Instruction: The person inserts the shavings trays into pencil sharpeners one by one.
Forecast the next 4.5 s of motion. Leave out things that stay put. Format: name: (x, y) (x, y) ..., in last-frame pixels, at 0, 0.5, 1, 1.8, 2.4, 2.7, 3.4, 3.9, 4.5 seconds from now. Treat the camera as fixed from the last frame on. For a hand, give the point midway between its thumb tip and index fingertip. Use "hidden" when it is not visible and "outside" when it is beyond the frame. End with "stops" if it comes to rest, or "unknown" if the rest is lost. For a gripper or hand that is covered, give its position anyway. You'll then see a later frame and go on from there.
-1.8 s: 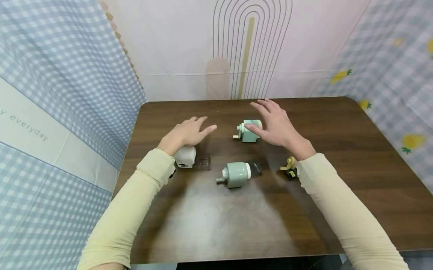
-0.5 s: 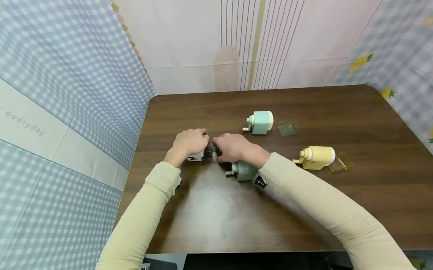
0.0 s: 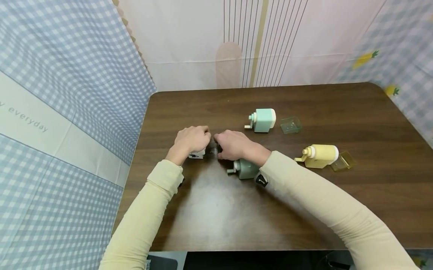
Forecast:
left hand: (211, 134) (211, 133) (211, 133) (210, 132) (209, 131) (209, 130) (210, 132) (226, 131) (259, 165)
right hand: (220, 152) (215, 152) (213, 154) (211, 154) (207, 153) (206, 154) (226, 137) (255, 140) (267, 161)

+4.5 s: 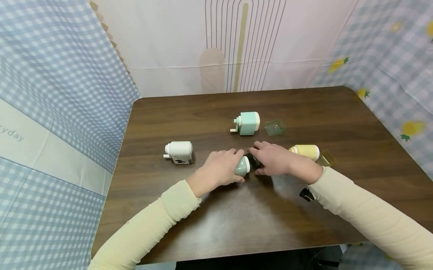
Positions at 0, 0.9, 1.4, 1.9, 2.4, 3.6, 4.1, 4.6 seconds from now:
left hand: (245, 167) (244, 162) (242, 163) (242, 163) (243, 162) (252, 144) (264, 115) (257, 122)
right hand: (253, 162) (249, 164) (250, 166) (246, 168) (242, 167) (255, 158) (270, 121) (277, 125)

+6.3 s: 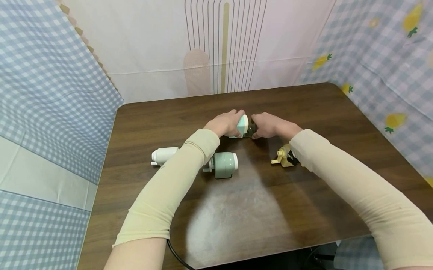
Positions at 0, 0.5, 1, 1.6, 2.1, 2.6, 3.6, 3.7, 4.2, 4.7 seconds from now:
left hand: (244, 125) (244, 126) (244, 126) (244, 127) (244, 126) (251, 119) (299, 155) stops
right hand: (253, 131) (251, 132) (248, 131) (246, 132) (249, 128) (274, 121) (315, 157) (314, 157) (306, 158) (306, 159)

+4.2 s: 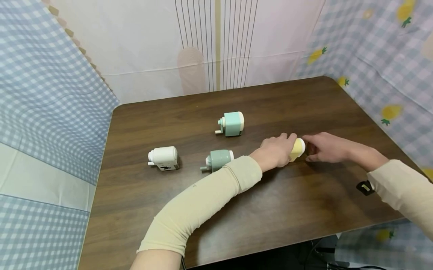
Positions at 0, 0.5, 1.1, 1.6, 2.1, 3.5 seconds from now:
right hand: (303, 153) (303, 154) (302, 156) (301, 156) (299, 158) (295, 156)

